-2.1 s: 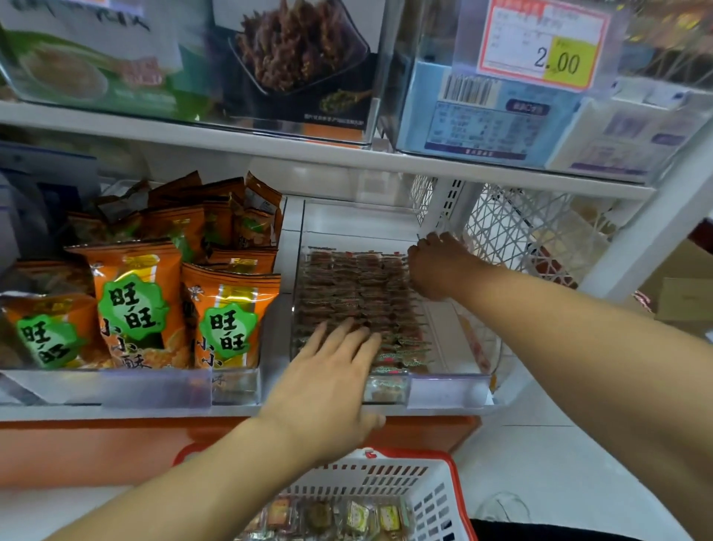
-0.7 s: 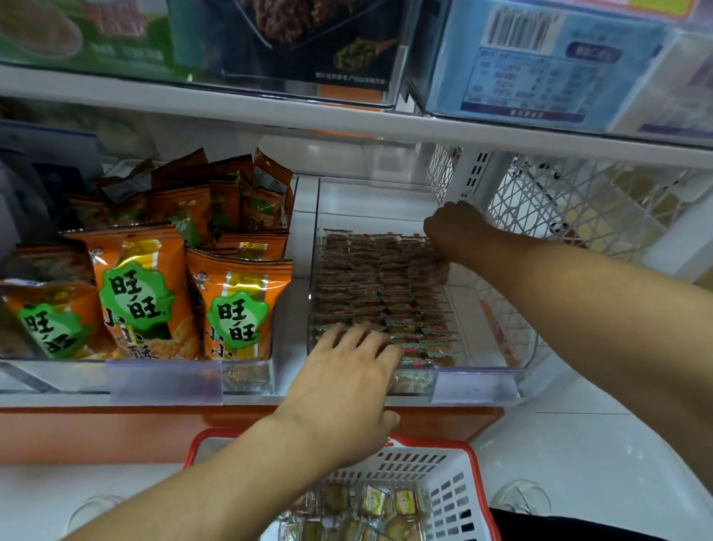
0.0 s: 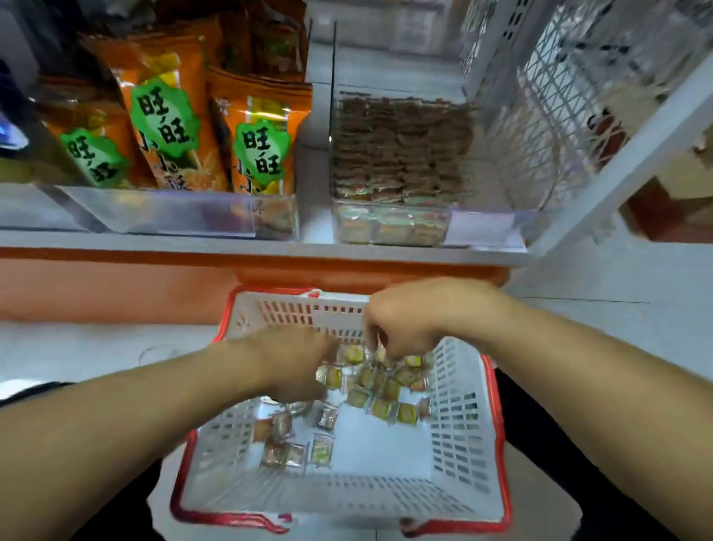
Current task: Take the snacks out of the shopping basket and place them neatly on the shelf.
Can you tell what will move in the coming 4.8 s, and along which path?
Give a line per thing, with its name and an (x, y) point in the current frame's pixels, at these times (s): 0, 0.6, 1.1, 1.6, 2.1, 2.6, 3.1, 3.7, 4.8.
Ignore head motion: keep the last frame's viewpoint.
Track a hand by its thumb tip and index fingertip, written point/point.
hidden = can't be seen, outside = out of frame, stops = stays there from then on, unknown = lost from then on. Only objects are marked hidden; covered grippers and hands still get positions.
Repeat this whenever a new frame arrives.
bunch of small wrapped snack cakes: (377, 393) (377, 393) (347, 393) (343, 411) (359, 353) (415, 235) (428, 137) (438, 108) (436, 131)
bunch of small wrapped snack cakes: hidden hidden hidden hidden (340, 390) (373, 305) (375, 242) (381, 208) (356, 189)
left hand: (327, 388)/(332, 358) (317, 459)/(311, 423) (312, 446)/(326, 406) (318, 444)/(324, 431) (347, 398)/(348, 389) (380, 295)/(398, 290) (357, 156)/(414, 194) (406, 200)/(399, 166) (379, 170)/(381, 174)
right hand: (386, 352)/(372, 349) (385, 419)/(367, 368) (343, 420)/(350, 368) (346, 439)/(338, 400) (361, 374)/(352, 340) (386, 258)/(400, 205) (396, 186)/(420, 140) (417, 144)/(424, 120) (437, 167)/(415, 164)

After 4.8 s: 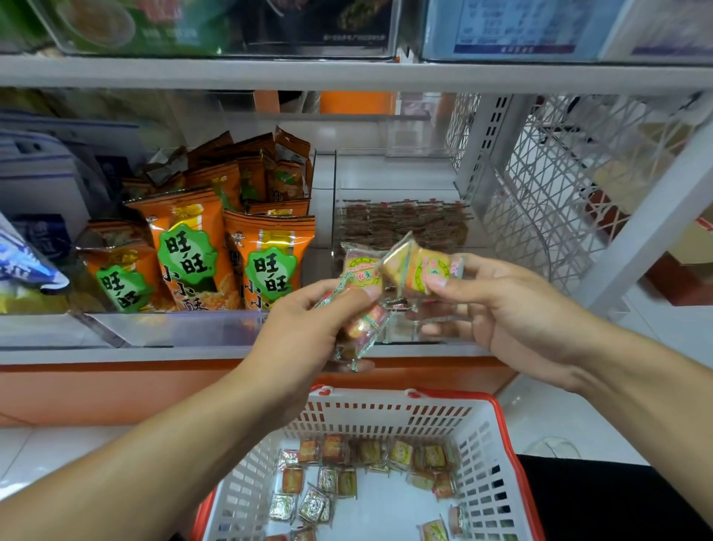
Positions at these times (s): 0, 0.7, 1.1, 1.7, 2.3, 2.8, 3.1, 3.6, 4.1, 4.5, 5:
bunch of small wrapped snack cakes: (421, 271) (413, 310) (428, 322) (417, 281) (449, 334) (428, 401) (438, 402) (467, 264) hidden hidden hidden
bunch of small wrapped snack cakes: (356, 307) (358, 312) (358, 338) (349, 315) (348, 315) (360, 397) (369, 406) (380, 311) (384, 297) (383, 295) (378, 295)
left hand: (376, 291)/(380, 289) (376, 297)/(382, 294) (385, 346)/(386, 340) (386, 315)/(380, 258) (364, 290)/(380, 293) (412, 370)/(408, 395) (427, 380)/(428, 407) (402, 267)/(408, 276) (413, 268)/(409, 269) (413, 269)/(408, 272) (397, 247)/(408, 266)
right hand: (429, 289)/(411, 277) (419, 329)/(393, 284) (442, 351)/(407, 289) (433, 294)/(388, 299) (466, 350)/(428, 339) (455, 415)/(399, 350) (464, 418)/(398, 362) (460, 285)/(461, 240) (464, 227)/(469, 219) (454, 246)/(456, 209) (380, 230)/(378, 253)

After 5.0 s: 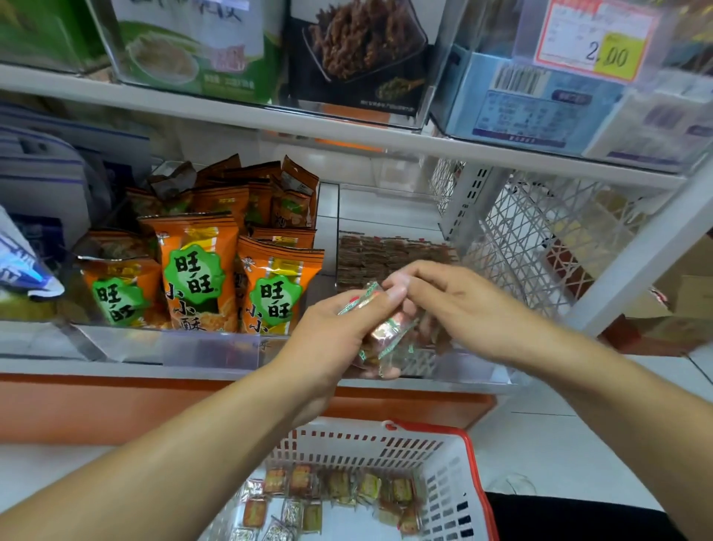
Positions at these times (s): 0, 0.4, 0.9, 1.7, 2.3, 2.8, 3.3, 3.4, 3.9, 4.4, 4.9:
bunch of small wrapped snack cakes: (381, 331) (373, 345) (382, 332) (377, 348) (382, 329) (384, 353) (388, 342) (388, 337) (381, 357) (370, 340) (375, 344)
left hand: (405, 289)/(408, 305) (380, 284)/(398, 324) (386, 343)/(378, 276) (396, 336)/(403, 333) (377, 322)/(386, 307) (389, 327)/(401, 338) (392, 314)/(386, 309) (362, 283)/(384, 313) (367, 356)/(386, 310) (355, 357)/(379, 289) (347, 339)/(336, 270)
right hand: (391, 272)/(384, 292) (379, 338)/(374, 326) (417, 318)/(397, 312) (423, 337)/(396, 317) (420, 322)/(404, 297) (416, 362)/(392, 312) (407, 343)/(382, 319) (418, 337)/(390, 308) (408, 368)/(376, 350) (385, 346)/(346, 335) (390, 329)/(353, 328)

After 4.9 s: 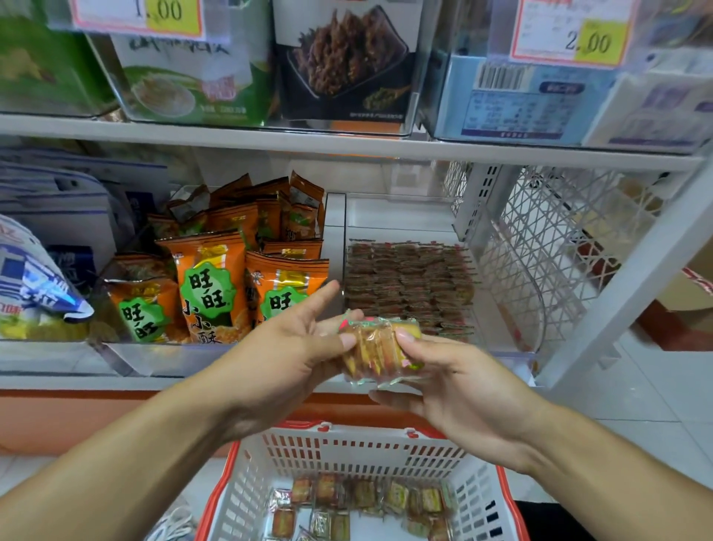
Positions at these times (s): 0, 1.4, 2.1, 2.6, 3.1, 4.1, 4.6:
bunch of small wrapped snack cakes: (381, 350) (373, 387) (473, 294) hidden hidden hidden hidden
left hand: (354, 347)/(342, 279) (340, 316)/(388, 350) (423, 393)/(410, 309) (419, 412)/(412, 323) (400, 413)/(401, 374) outside outside
right hand: (394, 334)/(359, 335) (364, 429)/(341, 335) (469, 313)/(474, 280) (461, 315)/(458, 274) (461, 308)/(464, 315) outside outside

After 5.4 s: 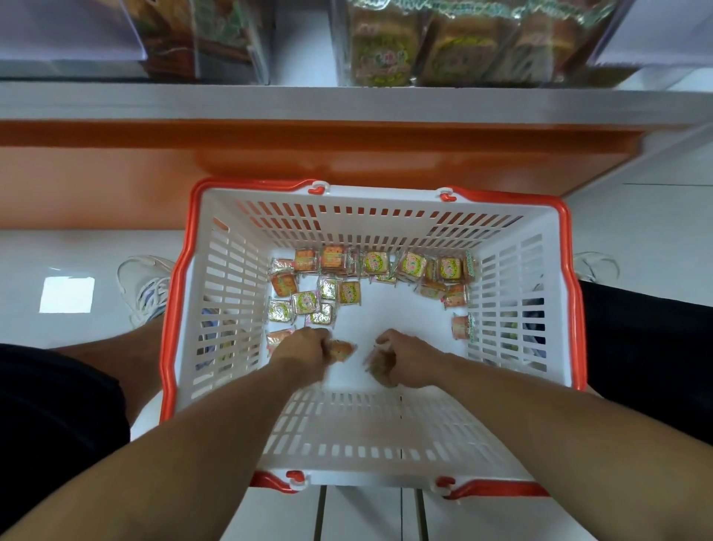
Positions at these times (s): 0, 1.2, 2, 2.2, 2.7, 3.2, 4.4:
bunch of small wrapped snack cakes: (380, 363) outside outside outside hidden hidden hidden

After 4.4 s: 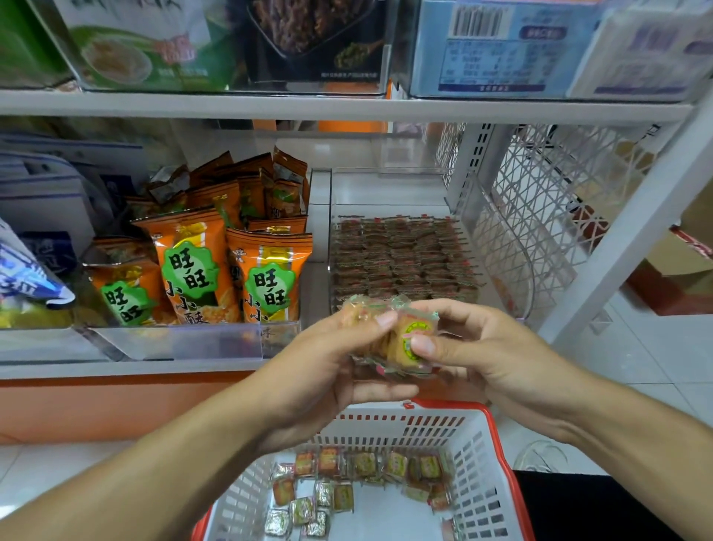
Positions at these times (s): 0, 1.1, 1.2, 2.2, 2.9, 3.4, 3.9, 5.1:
bunch of small wrapped snack cakes: (392, 334) (398, 357) (399, 357) (374, 343) (403, 370) (389, 373) (479, 268) hidden
left hand: (398, 310)/(426, 318) (393, 308)/(419, 344) (387, 304)/(416, 340) (412, 354)/(423, 347) (389, 299)/(443, 368) (348, 302)/(395, 340) (424, 335)/(412, 301) (379, 430)/(366, 419)
right hand: (412, 346)/(397, 315) (417, 378)/(396, 315) (417, 376)/(392, 314) (407, 367)/(401, 336) (408, 408)/(376, 309) (382, 413)/(356, 320) (485, 286)/(477, 261) (419, 366)/(419, 367)

